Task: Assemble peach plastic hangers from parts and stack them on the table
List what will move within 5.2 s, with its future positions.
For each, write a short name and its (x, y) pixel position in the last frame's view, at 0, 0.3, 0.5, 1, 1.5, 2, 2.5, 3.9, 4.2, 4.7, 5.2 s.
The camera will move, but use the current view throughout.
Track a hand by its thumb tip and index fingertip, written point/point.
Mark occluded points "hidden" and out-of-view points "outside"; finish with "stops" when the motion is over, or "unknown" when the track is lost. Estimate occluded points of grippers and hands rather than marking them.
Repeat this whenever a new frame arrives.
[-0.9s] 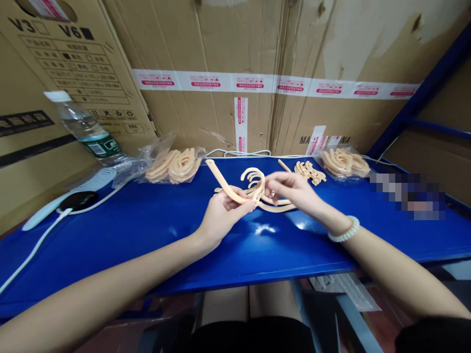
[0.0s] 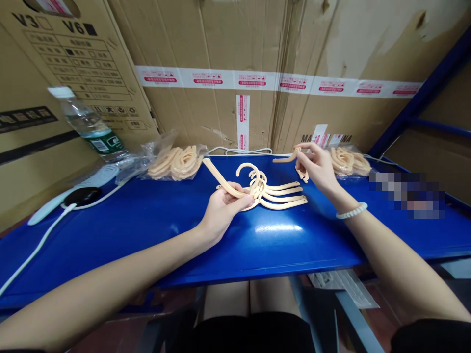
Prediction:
peach plastic hanger: (239, 193) (235, 190) (232, 189) (234, 192) (241, 192) (254, 198) (249, 170) (255, 164) stops
peach plastic hanger arm: (288, 159) (275, 150) (280, 150) (278, 175) (276, 177) (280, 177) (280, 178) hidden hidden hidden hidden
peach plastic hanger: (261, 201) (261, 201) (261, 201) (261, 201) (261, 201) (261, 201) (261, 201) (256, 175) stops
peach plastic hanger: (261, 194) (261, 194) (261, 194) (261, 194) (261, 194) (261, 194) (261, 194) (256, 171) stops
peach plastic hanger: (261, 186) (261, 186) (261, 186) (261, 186) (261, 186) (261, 186) (261, 186) (255, 167) stops
left hand: (256, 197)/(243, 191) (255, 198)/(242, 191) (255, 198)/(242, 191) (259, 203)/(247, 194) (262, 207)/(252, 196) (261, 203)/(250, 193) (225, 167)/(219, 164) (230, 182)/(230, 183) (229, 184)/(231, 179) (233, 189)/(235, 182) (231, 185)/(235, 183)
right hand: (294, 153)/(293, 152) (287, 161)/(288, 160) (279, 172)/(279, 164) (264, 200)/(263, 191) (264, 206)/(263, 198) (259, 204)/(263, 198) (297, 182)/(299, 175) (287, 178)/(290, 179) (310, 161)/(308, 162) (311, 171)/(304, 168) (308, 172)/(303, 172)

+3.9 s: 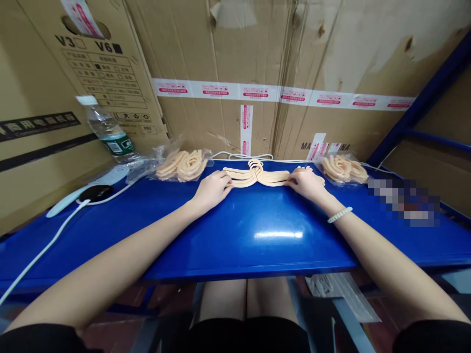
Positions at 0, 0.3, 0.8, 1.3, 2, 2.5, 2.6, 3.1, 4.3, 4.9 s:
peach plastic hanger: (257, 179) (257, 180) (257, 180) (257, 180) (254, 171) (254, 175) (254, 175) (254, 177) (254, 196) (252, 195)
small peach plastic clip: hidden hidden hidden (309, 176) (304, 156) (308, 166) (301, 168) (296, 171) (307, 197) (305, 200)
left hand: (232, 185)/(231, 186) (231, 187)/(233, 182) (234, 191)/(237, 185) (233, 187)/(236, 186) (230, 180)/(230, 180) (227, 182)/(230, 180) (226, 182)/(229, 180) (227, 183)/(230, 182) (226, 197)/(224, 200) (225, 201)/(224, 202)
right hand: (287, 183)/(289, 185) (308, 167)/(306, 168) (309, 177)/(303, 174) (307, 178)/(302, 178) (310, 160)/(309, 160) (291, 176)/(296, 175) (289, 177)/(293, 178) (285, 180)/(291, 182) (312, 199)/(311, 196) (304, 202)/(308, 199)

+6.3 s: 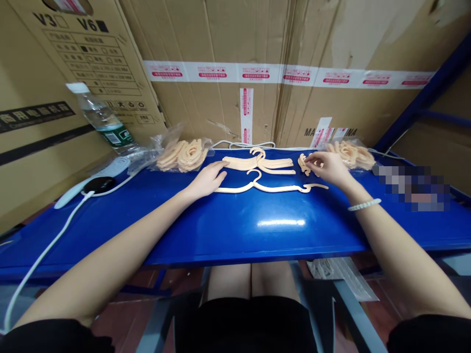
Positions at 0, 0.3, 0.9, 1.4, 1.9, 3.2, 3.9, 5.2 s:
peach plastic hanger: (258, 167) (258, 166) (259, 145) (256, 145) (256, 154) (252, 150) (255, 157) (259, 154)
small peach plastic clip: hidden hidden hidden hidden (309, 165) (311, 150) (315, 152) (314, 153)
right hand: (307, 164)/(304, 164) (289, 173)/(286, 172) (296, 162)/(296, 165) (296, 163)/(299, 167) (306, 165)/(303, 163) (319, 145)/(315, 145) (300, 160)/(303, 161) (294, 162)/(302, 163)

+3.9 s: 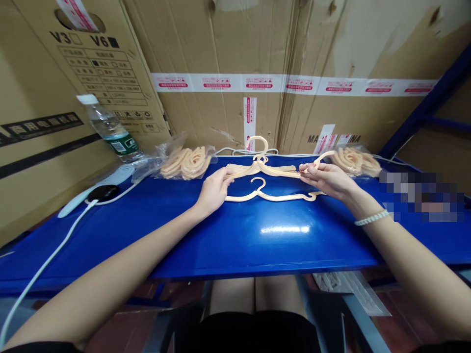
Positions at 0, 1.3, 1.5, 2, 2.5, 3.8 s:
peach plastic hanger: (259, 167) (263, 164) (261, 163) (265, 173) (262, 198) (263, 195)
small peach plastic clip: (319, 160) (319, 162) (323, 159) (340, 157) (322, 197) (321, 198)
left hand: (230, 179)/(235, 177) (233, 180)/(238, 179) (238, 182)/(241, 176) (232, 180)/(231, 182) (228, 200)/(227, 204) (231, 201)/(232, 196)
right hand: (304, 168)/(307, 169) (298, 170)/(306, 171) (302, 167)/(308, 168) (332, 161)/(329, 161) (324, 198)/(321, 198) (320, 197)/(321, 193)

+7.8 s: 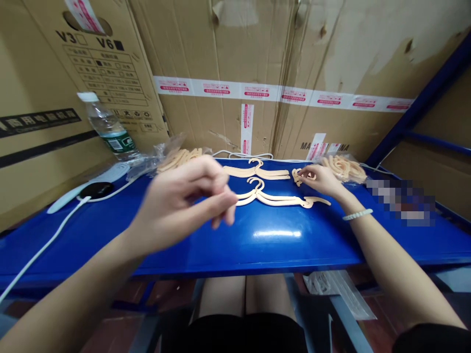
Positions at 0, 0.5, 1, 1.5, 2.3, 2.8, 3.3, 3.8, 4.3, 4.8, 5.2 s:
peach plastic hanger: (256, 173) (257, 172) (257, 163) (253, 172) (256, 180) (256, 173) (252, 167) (258, 197) (258, 199) (256, 195) (256, 193)
small peach plastic clip: (313, 199) (313, 199) (313, 199) (313, 199) (313, 199) (313, 199) (313, 199) (313, 199) (313, 199) (307, 194) (306, 190)
small peach plastic clip: (314, 202) (314, 202) (314, 202) (314, 202) (314, 202) (314, 202) (314, 202) (314, 202) (314, 202) (309, 198) (306, 193)
small peach plastic clip: (302, 176) (301, 177) (320, 161) (309, 165) (303, 172) (306, 170) (319, 167) (316, 200) (315, 206) (310, 202) (307, 197)
left hand: (236, 188)/(229, 194) (238, 178)/(240, 175) (238, 173)/(240, 170) (235, 182)/(239, 180) (235, 185)/(240, 184) (236, 185)/(242, 184) (234, 181)/(236, 180) (233, 202)/(233, 206) (232, 203)/(230, 208) (232, 197)/(229, 201) (232, 196)/(230, 199)
right hand: (300, 177)/(299, 177) (297, 179)/(296, 182) (325, 154)/(321, 158) (296, 175)/(297, 174) (290, 183)/(294, 184) (290, 180)/(297, 181) (316, 162)/(315, 162) (317, 198)/(317, 197) (313, 205)/(316, 205) (309, 200)/(315, 199) (307, 194)/(312, 194)

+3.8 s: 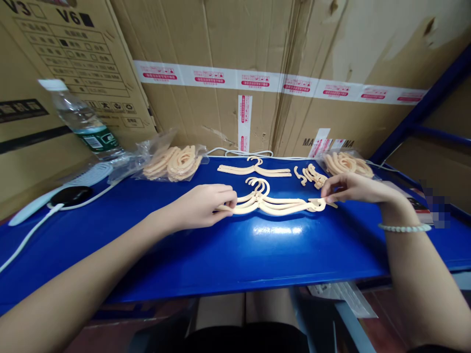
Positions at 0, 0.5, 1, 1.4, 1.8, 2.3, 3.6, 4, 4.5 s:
small peach plastic clip: (316, 202) (316, 202) (313, 196) (311, 191) stops
small peach plastic clip: (319, 205) (319, 205) (315, 200) (311, 195) stops
small peach plastic clip: (323, 203) (321, 209) (315, 204) (312, 199) stops
small peach plastic clip: hidden hidden hidden hidden (316, 179) (316, 179) (308, 177) (308, 177) (317, 161)
left hand: (230, 207)/(230, 212) (230, 208)/(227, 214) (229, 201)/(226, 205) (229, 199)/(227, 204) (230, 197)/(229, 196) (232, 200)/(233, 198) (230, 192)/(238, 186) (230, 183)/(238, 176) (239, 173)/(243, 171)
right hand: (325, 202)/(323, 199) (320, 209)/(322, 208) (315, 203)/(321, 201) (312, 196)/(318, 195) (315, 178)/(319, 181) (308, 181)/(311, 184) (309, 180)/(301, 182) (306, 179)/(300, 182) (325, 160)/(320, 159)

